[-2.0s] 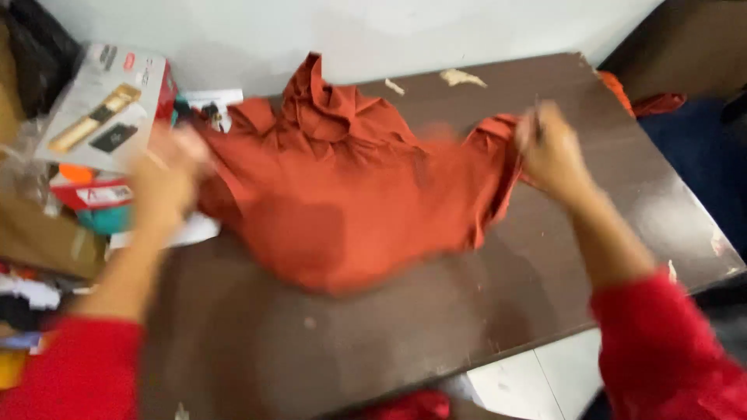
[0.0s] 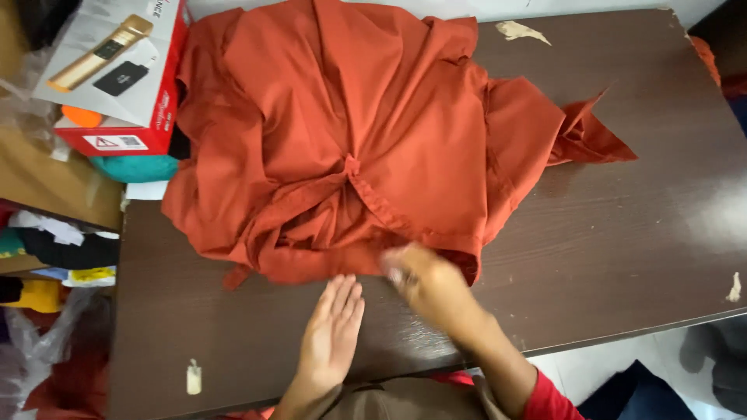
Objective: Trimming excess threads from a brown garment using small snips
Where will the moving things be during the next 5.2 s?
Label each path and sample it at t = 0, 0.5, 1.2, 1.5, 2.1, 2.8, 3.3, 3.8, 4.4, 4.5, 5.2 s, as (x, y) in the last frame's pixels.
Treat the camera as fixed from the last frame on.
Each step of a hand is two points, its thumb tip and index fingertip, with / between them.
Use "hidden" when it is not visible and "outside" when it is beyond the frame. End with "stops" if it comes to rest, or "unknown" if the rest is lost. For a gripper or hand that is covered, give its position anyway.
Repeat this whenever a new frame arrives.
rust-brown garment: (356, 146) (353, 153) (328, 158) (327, 160) (326, 160) (332, 148) (327, 145) (331, 149) (336, 147) (337, 148) (341, 151)
small metal thread snips: (404, 278) (432, 276) (379, 341) (365, 285) (386, 305) (378, 272) (370, 297) (387, 285) (382, 274) (382, 277) (371, 283)
left hand: (327, 298)/(343, 281) (335, 278)/(334, 266) (314, 276)/(302, 316) (315, 280)/(307, 307) (341, 294)/(326, 315) (342, 253)/(332, 261) (345, 256)/(337, 263) (345, 255)/(345, 249) (355, 262)/(351, 250) (353, 264)/(347, 255) (349, 274)/(341, 265)
right hand: (399, 277)/(388, 266) (416, 262)/(406, 252) (357, 344)/(369, 341) (359, 278)/(348, 280) (363, 297)/(362, 306) (362, 277)/(376, 262) (377, 299)/(361, 293) (376, 290)/(386, 275) (372, 277)/(377, 269) (365, 279)/(376, 265) (349, 271)/(346, 273)

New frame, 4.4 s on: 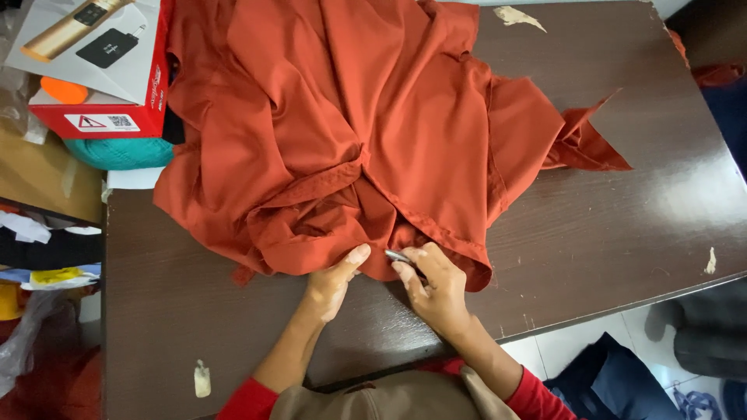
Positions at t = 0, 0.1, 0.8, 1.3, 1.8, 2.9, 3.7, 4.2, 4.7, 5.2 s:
small metal thread snips: (404, 261) (404, 264) (397, 271) (390, 266) (392, 311) (475, 234) (468, 267) (446, 334) (442, 294) (442, 295)
left hand: (368, 251)/(362, 239) (365, 252)/(357, 244) (357, 264)/(347, 255) (356, 269)/(351, 258) (349, 255)/(335, 278) (285, 239)/(286, 235) (411, 259)/(400, 276) (406, 257)/(401, 257) (405, 259)/(389, 276) (409, 260)/(392, 278)
right hand: (394, 265)/(399, 257) (387, 267)/(398, 253) (373, 260)/(371, 261) (365, 261)/(361, 253) (363, 314)/(407, 317) (455, 237)/(459, 237) (439, 269)/(451, 280) (431, 332)/(420, 336) (428, 293)/(443, 281) (433, 292)/(444, 283)

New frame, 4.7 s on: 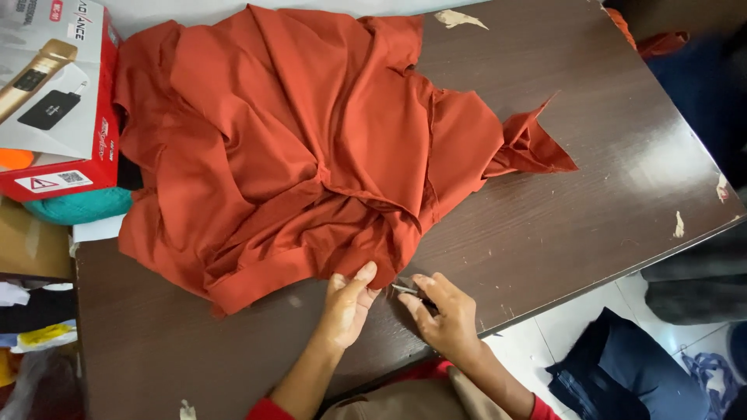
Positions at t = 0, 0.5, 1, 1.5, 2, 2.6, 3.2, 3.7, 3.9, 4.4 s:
small metal thread snips: (414, 294) (415, 295) (409, 298) (411, 299) (411, 258) (391, 270) (417, 275) (429, 268) (416, 265) (417, 267)
left hand: (374, 265)/(359, 284) (376, 266)/(362, 286) (374, 264)/(357, 285) (375, 265)/(366, 284) (389, 278)/(377, 266) (371, 271)/(370, 258) (377, 276)/(381, 269) (378, 279)/(385, 271) (373, 278)/(381, 265) (369, 278)/(381, 261)
right hand: (401, 295)/(414, 281) (406, 293)/(415, 283) (398, 299)/(407, 286) (396, 299)/(407, 288) (391, 260)/(412, 278) (381, 273)/(393, 272) (405, 278)/(417, 282) (400, 273)/(402, 256) (390, 255)/(393, 263) (395, 264)/(389, 259)

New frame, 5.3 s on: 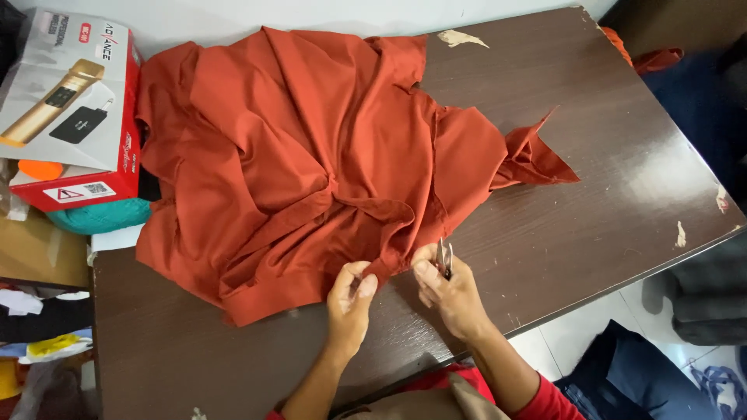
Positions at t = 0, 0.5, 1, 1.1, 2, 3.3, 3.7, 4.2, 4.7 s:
small metal thread snips: (445, 259) (414, 311) (401, 303) (393, 329) (396, 320) (406, 347) (395, 300) (399, 283) (408, 281)
left hand: (370, 281)/(373, 272) (363, 274)/(364, 272) (366, 277)/(365, 268) (363, 276)/(362, 268) (362, 275)/(360, 265) (354, 268)/(352, 274) (351, 268)/(347, 269) stops
right hand: (415, 264)/(417, 274) (383, 309)/(389, 313) (406, 300)/(387, 306) (401, 323)/(385, 322) (385, 324)/(380, 317) (388, 348)/(392, 348) (380, 306)/(383, 300) (385, 289)/(395, 278) (382, 294)/(401, 276)

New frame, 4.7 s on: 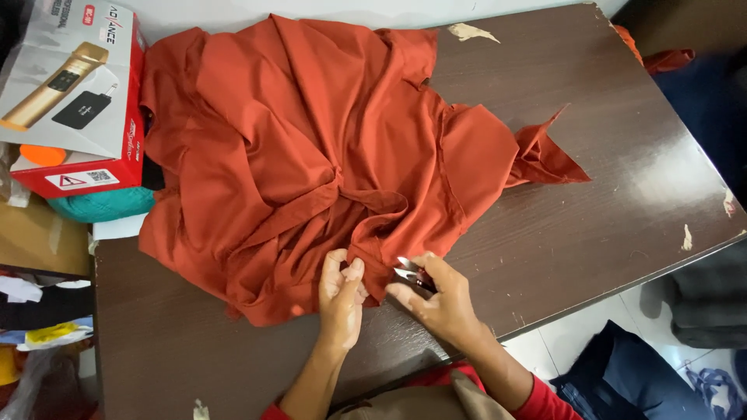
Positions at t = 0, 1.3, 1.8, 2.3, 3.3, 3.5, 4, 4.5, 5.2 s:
rust-brown garment: (326, 159) (326, 160) (328, 165) (341, 170) (343, 163) (345, 164) (350, 167) (348, 176) (347, 173)
small metal thread snips: (414, 276) (402, 286) (449, 266) (532, 241) (488, 252) (479, 254) (437, 291) (403, 317) (406, 329)
left hand: (358, 264)/(356, 262) (350, 262)/(346, 254) (412, 305)/(408, 274) (276, 354)/(285, 337) (283, 280)/(285, 288) (284, 283)/(294, 293) (325, 333)/(327, 320) (346, 320)/(339, 333) (335, 316)/(330, 319)
right hand: (387, 289)/(407, 271) (372, 283)/(375, 282) (414, 273)/(423, 242) (515, 249)/(529, 225) (457, 242)/(452, 233) (457, 250)/(451, 260) (412, 305)/(402, 301) (372, 307)/(367, 302) (373, 338)/(381, 336)

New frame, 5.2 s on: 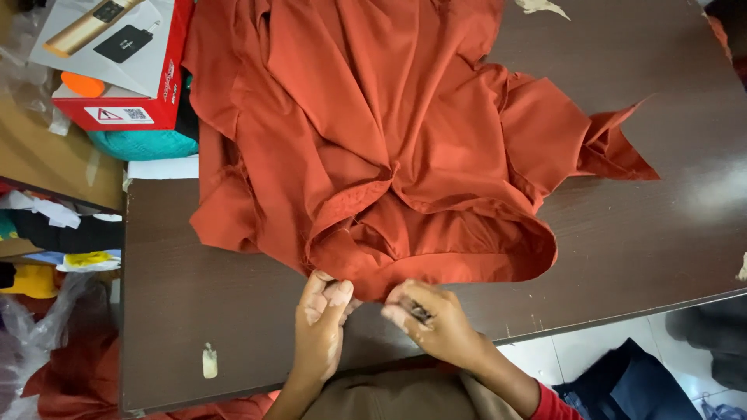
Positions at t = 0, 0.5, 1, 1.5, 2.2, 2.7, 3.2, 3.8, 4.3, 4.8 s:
rust-brown garment: (379, 142) (379, 140) (382, 137) (364, 114) (362, 144) (361, 144) (362, 144) (364, 70) (357, 69) (356, 66)
small metal thread snips: (417, 312) (405, 328) (409, 236) (398, 114) (483, 258) (476, 253) (472, 235) (412, 120) (406, 164) (424, 157)
left hand: (347, 286)/(341, 288) (372, 296)/(370, 303) (349, 293)/(353, 272) (194, 199)/(167, 191) (365, 311)/(369, 297) (369, 303)/(375, 287) (359, 267)/(369, 263) (340, 138)/(334, 117) (354, 154)/(355, 133) (343, 146)/(328, 140)
right hand: (382, 315)/(390, 314) (384, 305)/(387, 302) (402, 234)/(394, 218) (381, 126)/(381, 114) (456, 250)/(453, 249) (440, 264)/(444, 277) (443, 242)/(449, 251) (405, 124)/(403, 131) (384, 152)/(383, 166) (402, 145)/(396, 161)

